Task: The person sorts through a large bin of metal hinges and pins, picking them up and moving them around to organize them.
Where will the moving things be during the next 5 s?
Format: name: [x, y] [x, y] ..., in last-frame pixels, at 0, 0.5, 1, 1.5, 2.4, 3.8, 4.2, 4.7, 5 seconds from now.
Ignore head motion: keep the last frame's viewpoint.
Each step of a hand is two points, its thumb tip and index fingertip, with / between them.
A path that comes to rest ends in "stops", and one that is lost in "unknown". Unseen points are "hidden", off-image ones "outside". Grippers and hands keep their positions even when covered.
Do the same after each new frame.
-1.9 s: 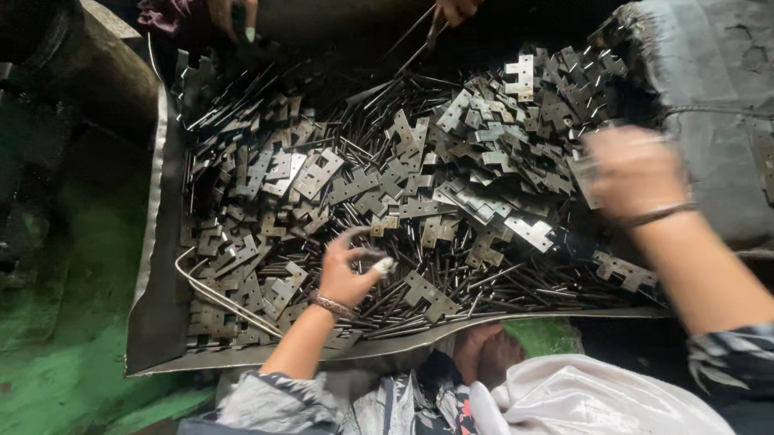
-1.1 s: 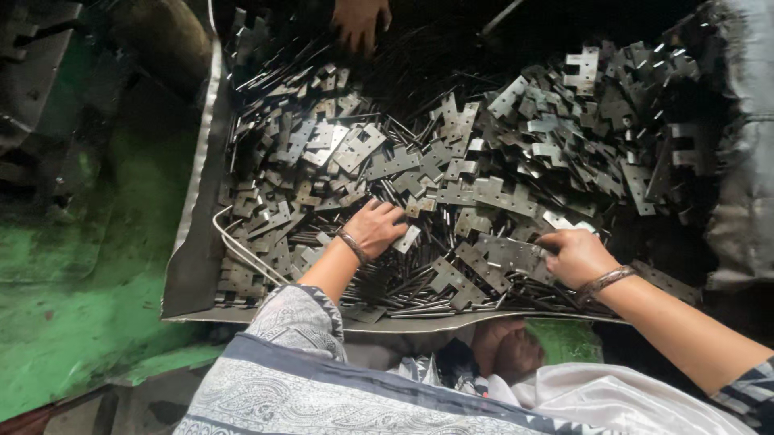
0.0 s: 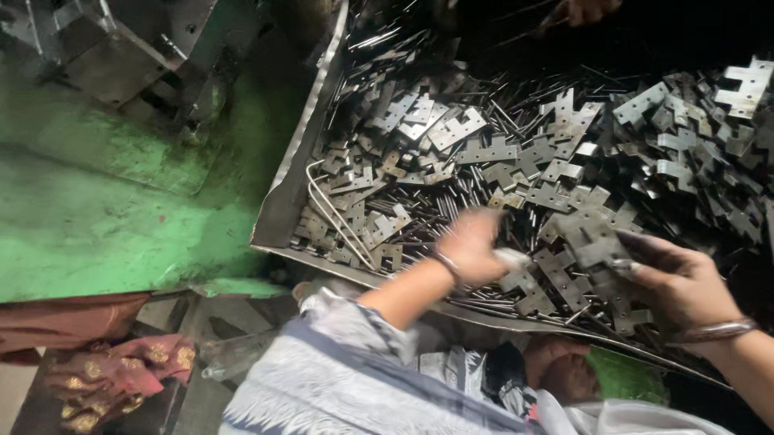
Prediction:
steel hinge leaf: [595, 242] outside hidden hidden hidden hidden hidden hidden hidden
steel hinge leaf: [580, 244] outside hidden hidden hidden hidden hidden hidden hidden
steel hinge leaf: hidden [422, 213] [467, 195] [487, 283] [571, 259] hidden hidden hidden hidden
steel hinge leaf: hidden [626, 313] [626, 313] [562, 265] [590, 254] hidden hidden hidden hidden
steel hinge leaf: hidden hidden hidden hidden hidden [504, 273] [495, 228] [594, 261] hidden
steel hinge leaf: hidden hidden hidden hidden hidden [661, 307] [672, 244] [613, 252] hidden
left hand: [522, 262]/[498, 217] [421, 219]/[415, 213] [465, 198]/[482, 177] [469, 288]/[473, 280] [577, 282]/[566, 249] [477, 285]/[481, 274] [509, 248]/[514, 243] [570, 283]/[588, 286] [401, 263]/[399, 239]
right hand: [630, 272]/[626, 238] outside [580, 304]/[578, 253] [588, 295]/[573, 254] [608, 290]/[606, 242] [662, 316]/[668, 296] [692, 278]/[689, 244] [642, 314]/[642, 259] unknown

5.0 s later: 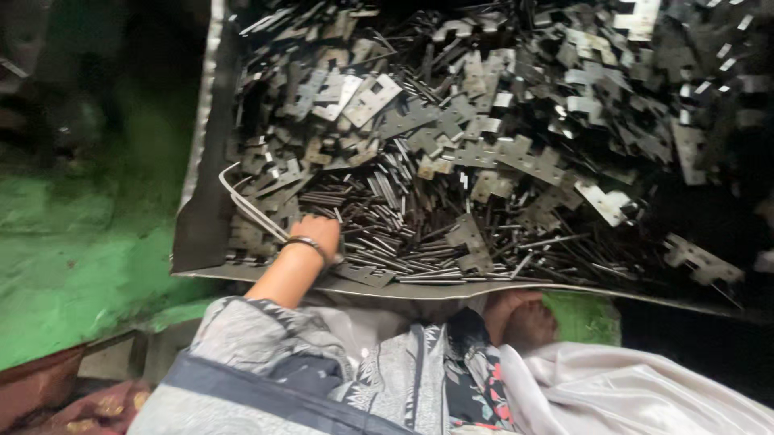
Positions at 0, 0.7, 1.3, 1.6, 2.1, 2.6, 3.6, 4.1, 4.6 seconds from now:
steel hinge leaf: hidden [391, 230] [321, 166] [335, 182] [500, 210] hidden hidden hidden hidden
steel hinge leaf: hidden hidden hidden hidden hidden hidden [409, 180] [403, 161] [468, 190]
steel hinge leaf: hidden hidden hidden hidden hidden hidden [549, 159] [587, 160] [494, 198]
left hand: [341, 255]/[333, 231] [384, 233]/[386, 219] [356, 207]/[352, 129] [353, 192]/[346, 149] [503, 209]/[523, 207] [362, 177]/[357, 143] [398, 185]/[409, 168] [426, 173]/[428, 151] [479, 187]/[522, 186]

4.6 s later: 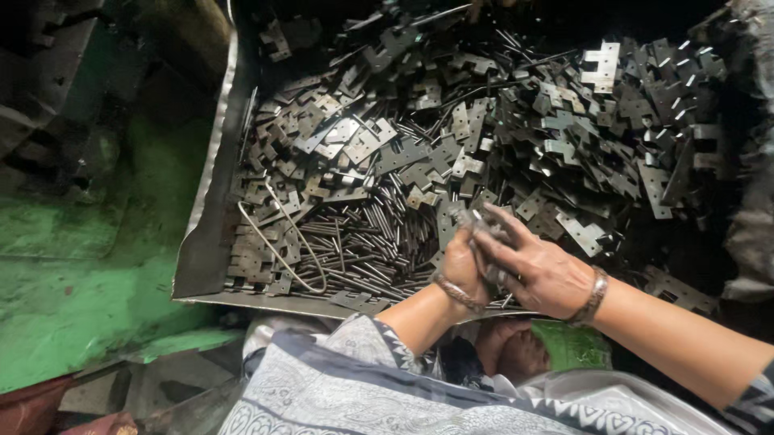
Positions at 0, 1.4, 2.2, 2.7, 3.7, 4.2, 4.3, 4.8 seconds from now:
steel hinge leaf: hidden [471, 270] [410, 215] [412, 219] [458, 231] [533, 217] [550, 214] outside
steel hinge leaf: hidden hidden [585, 266] [578, 276] [523, 218] [550, 211] [568, 209] outside
left hand: [472, 221]/[511, 222] [447, 248]/[455, 237] [398, 210]/[401, 206] [401, 212]/[408, 208] [461, 221]/[476, 212] [378, 183]/[352, 151] [339, 186]/[319, 142] [363, 144]/[368, 136]
right hand: [509, 275]/[478, 239] [494, 248]/[474, 196] [601, 255]/[602, 228] [586, 277]/[583, 259] [538, 245]/[534, 208] [575, 228]/[561, 196] [593, 226]/[578, 194] outside

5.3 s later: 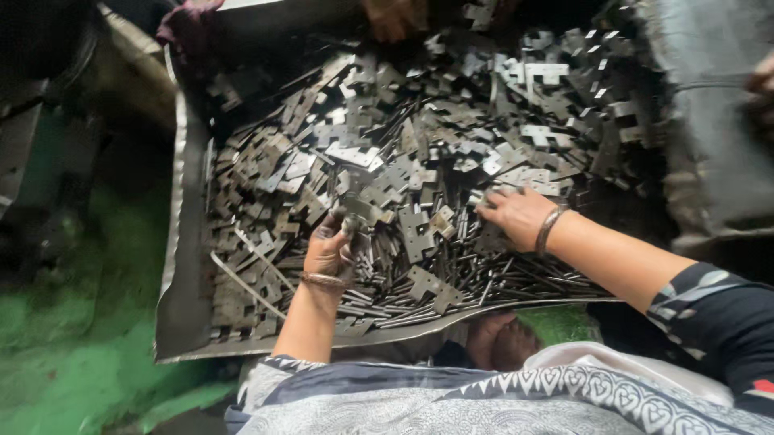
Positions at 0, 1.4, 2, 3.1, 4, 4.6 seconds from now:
steel hinge leaf: [353, 217] [449, 253] [757, 88] hidden hidden hidden
steel hinge leaf: hidden hidden hidden [394, 279] [394, 229] [450, 265]
steel hinge leaf: hidden hidden hidden [537, 235] [560, 236] [464, 264]
left hand: [350, 222]/[353, 205] [439, 241]/[464, 232] [315, 228]/[306, 201] [385, 274]/[399, 260] [393, 216]/[399, 209] [442, 248]/[468, 248]
right hand: [513, 228]/[485, 205] [476, 274]/[448, 255] [748, 128]/[772, 89] [561, 242]/[539, 219] [569, 251]/[559, 229] [502, 289]/[460, 280]

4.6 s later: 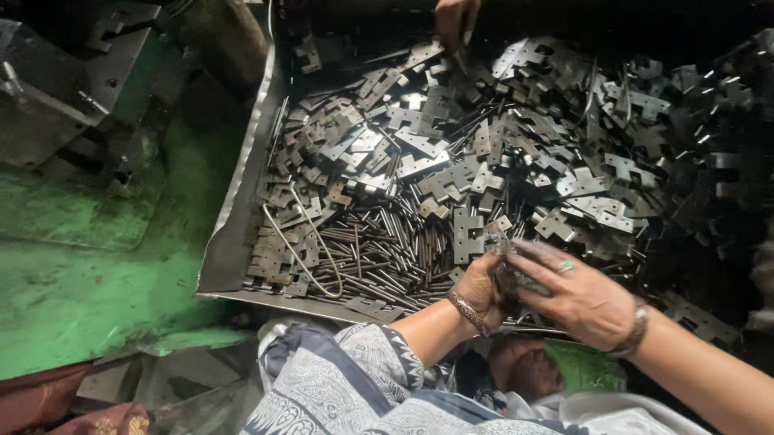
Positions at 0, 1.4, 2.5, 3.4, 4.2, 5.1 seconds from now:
steel hinge leaf: [502, 266] outside hidden hidden hidden hidden
steel hinge leaf: [518, 268] outside hidden hidden hidden hidden
steel hinge leaf: hidden [385, 177] [439, 250] [446, 255] stops
steel hinge leaf: hidden hidden hidden [411, 206] [496, 261] [515, 258]
steel hinge leaf: hidden hidden [568, 217] [571, 286] [596, 242] [529, 267]
left hand: [495, 247]/[522, 254] [385, 161]/[363, 168] [428, 239]/[426, 229] [412, 206]/[417, 188] [448, 250]/[465, 243] [505, 254]/[523, 261]
right hand: [554, 303]/[514, 283] outside [582, 229]/[570, 208] [585, 309]/[564, 280] [596, 256]/[598, 219] [537, 283]/[532, 254]

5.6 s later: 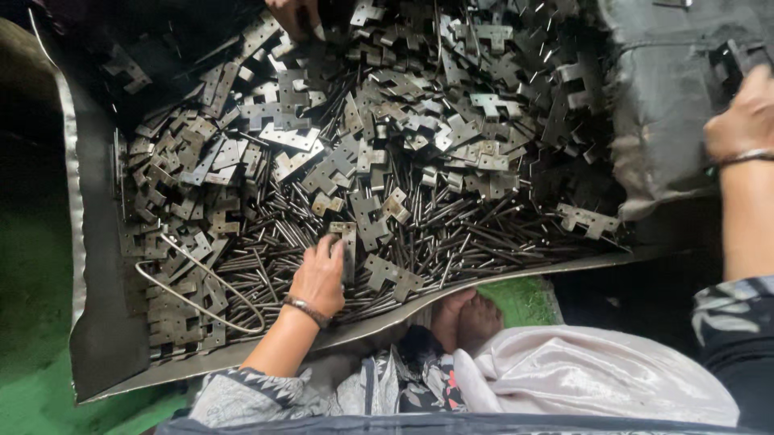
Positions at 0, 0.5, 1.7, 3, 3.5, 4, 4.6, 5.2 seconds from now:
bent U-shaped wire hook: [203, 288] [203, 288] [203, 288] [190, 278] [261, 234] [325, 210] [168, 132] [203, 163]
steel hinge leaf: [343, 248] [345, 236] [317, 247] hidden hidden hidden hidden hidden
steel hinge leaf: [732, 66] [718, 93] hidden hidden hidden hidden hidden hidden
steel hinge leaf: [740, 66] [725, 93] hidden hidden hidden hidden hidden hidden
steel hinge leaf: hidden [480, 158] [463, 219] hidden hidden hidden hidden hidden
left hand: [336, 287]/[343, 243] [338, 243]/[352, 213] [320, 258]/[326, 245] [266, 274]/[210, 257] [325, 223]/[252, 206] [97, 310]/[45, 302] [112, 328]/[102, 322] [116, 327]/[110, 325]
right hand: [730, 110]/[741, 88] [515, 163]/[493, 142] [485, 233]/[473, 219] unknown

